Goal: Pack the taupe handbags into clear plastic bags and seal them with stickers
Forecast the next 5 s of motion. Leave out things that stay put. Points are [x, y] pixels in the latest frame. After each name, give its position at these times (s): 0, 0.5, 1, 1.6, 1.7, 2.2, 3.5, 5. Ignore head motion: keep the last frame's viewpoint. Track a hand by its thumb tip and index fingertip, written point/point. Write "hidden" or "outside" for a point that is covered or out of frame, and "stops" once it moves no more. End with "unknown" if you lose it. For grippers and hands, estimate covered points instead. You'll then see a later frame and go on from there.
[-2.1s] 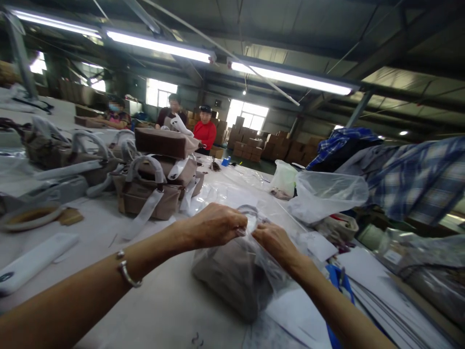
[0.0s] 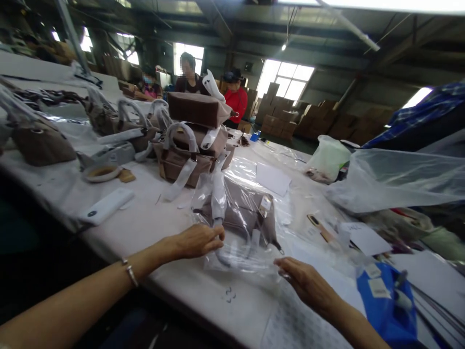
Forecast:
taupe handbag with wrapped handles: [240, 213] [231, 211] [237, 208] [238, 210] [238, 211] [232, 214] [224, 212] [228, 203]
clear plastic bag: [240, 228] [226, 234] [228, 235] [229, 240] [228, 240] [224, 240] [218, 243] [210, 229]
left hand: [220, 246]/[221, 243] [206, 283]/[213, 258] [219, 180]/[219, 187] [221, 190]/[222, 182] [222, 190]/[225, 186] [224, 190]/[227, 191] unknown
right hand: [280, 270]/[270, 268] [265, 225]/[266, 212] [239, 222]/[245, 205] [260, 193]/[268, 189] [259, 193]/[265, 190] [231, 198]/[235, 184] [244, 200]/[244, 193] [235, 248]/[228, 230]

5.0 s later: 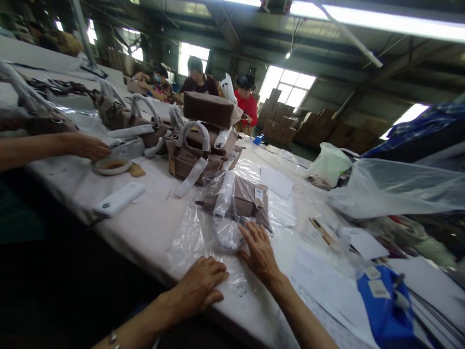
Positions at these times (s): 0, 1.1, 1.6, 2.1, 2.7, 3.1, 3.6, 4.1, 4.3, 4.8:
white sticker sheet: [323, 299] [323, 299] [323, 299] [323, 299] [328, 342] [329, 339] [339, 339] [332, 344] [334, 346] [334, 322]
left hand: [222, 295]/[231, 277] [232, 270]/[232, 270] [222, 256]/[235, 244] [188, 273]/[195, 256] [282, 308]/[285, 311] [301, 288]/[308, 283] [324, 326]/[323, 330] [330, 308]/[311, 296] [333, 302]/[315, 290] [330, 281]/[328, 290]
right hand: [244, 245]/[238, 228] [243, 252]/[238, 250] [243, 265]/[239, 268] [242, 342]/[240, 332] outside [371, 348]/[370, 345] [332, 313]/[323, 302] [328, 311]/[323, 300] [330, 309]/[325, 298] [337, 286]/[331, 277]

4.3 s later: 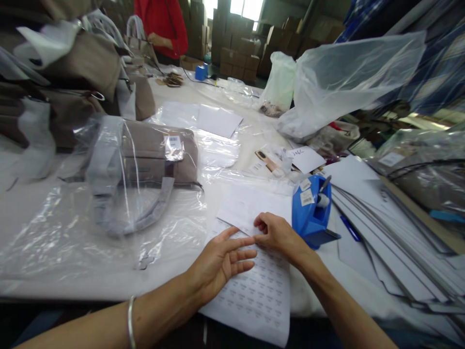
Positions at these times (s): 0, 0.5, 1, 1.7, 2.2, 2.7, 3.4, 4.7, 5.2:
white sticker sheet: [252, 271] [244, 259] [244, 251] [251, 248] [250, 245] [248, 247] [243, 249] hidden hidden
small white sticker: hidden hidden hidden hidden [261, 230] [260, 229] [273, 225] outside hidden
left hand: [247, 238]/[240, 227] [253, 215]/[252, 223] [250, 204]/[250, 215] [256, 230]/[256, 236] [258, 230]/[254, 236] [259, 230]/[254, 235] [253, 221]/[248, 231] outside/[10, 190] [139, 208]/[144, 203]
right hand: [259, 235]/[255, 228] [259, 217]/[256, 209] [257, 213]/[253, 202] [258, 228]/[254, 237] [264, 233]/[262, 247] [264, 233]/[261, 247] [270, 219]/[274, 234] outside/[32, 181] [73, 121]/[82, 126]

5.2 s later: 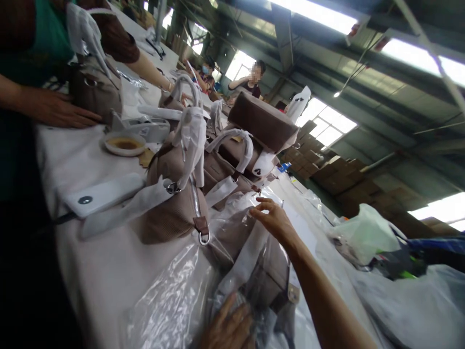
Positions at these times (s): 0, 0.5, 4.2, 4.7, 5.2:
taupe handbag with wrapped handles: [254, 262] [248, 259] hidden hidden [281, 291]
clear plastic bag: [229, 286] [227, 283] hidden hidden [265, 310]
right hand: [252, 211]/[252, 216] [252, 209]/[259, 196] unknown

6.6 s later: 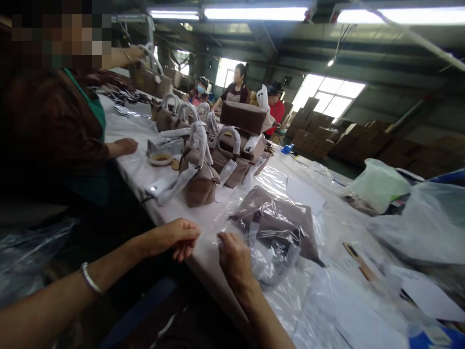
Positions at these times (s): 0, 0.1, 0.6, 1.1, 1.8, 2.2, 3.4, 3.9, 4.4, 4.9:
taupe handbag with wrapped handles: [278, 225] [278, 225] [278, 225] [278, 225] [277, 216] [277, 215] [279, 219] [279, 215] [279, 212] [279, 209]
clear plastic bag: [267, 247] [267, 242] [270, 235] [274, 238] [276, 239] [273, 237] [275, 238] [275, 232] [278, 231] [280, 227]
left hand: [204, 234]/[196, 243] [209, 228]/[215, 218] [237, 219]/[235, 221] [249, 216]/[246, 217] [263, 214]/[258, 212] [263, 210]/[259, 211] [263, 215]/[264, 210] [264, 215]/[264, 210] [267, 215]/[269, 210] [269, 214]/[270, 209]
right hand: [220, 240]/[214, 238] [230, 230]/[226, 238] [270, 215]/[269, 217] [269, 218]/[266, 222] [328, 239]/[327, 236] outside [350, 282]/[345, 282] [280, 221]/[280, 221] [282, 221]/[287, 217] [286, 214]/[295, 215]

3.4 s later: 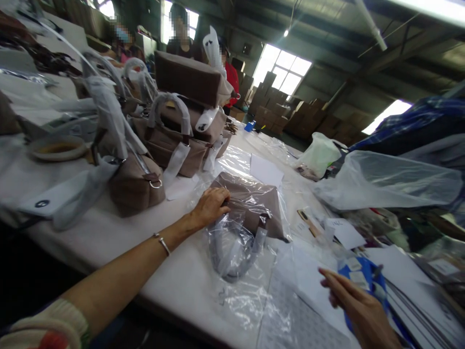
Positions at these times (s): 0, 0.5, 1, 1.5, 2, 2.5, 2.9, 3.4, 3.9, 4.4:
taupe handbag with wrapped handles: [246, 208] [245, 204] [244, 201] [245, 198] [245, 197] [245, 194] [238, 201] [233, 208] stops
clear plastic bag: [241, 233] [241, 226] [244, 223] [246, 218] [247, 219] [248, 215] [232, 227] [228, 223] stops
left hand: [228, 208]/[229, 203] [229, 208]/[229, 203] [233, 207]/[234, 202] [234, 205]/[235, 200] [233, 203]/[234, 199] [231, 203]/[231, 199] [218, 192]/[221, 190] [254, 260]/[256, 263] [284, 326]/[286, 324] [273, 319]/[273, 339]
right hand: [312, 265]/[306, 261] [246, 212]/[246, 212] [248, 210]/[253, 205] [252, 203]/[260, 202] [275, 197]/[291, 190] [274, 190]/[284, 184] [266, 214]/[266, 213] [314, 287]/[281, 249] outside/[312, 322] outside/[322, 341]

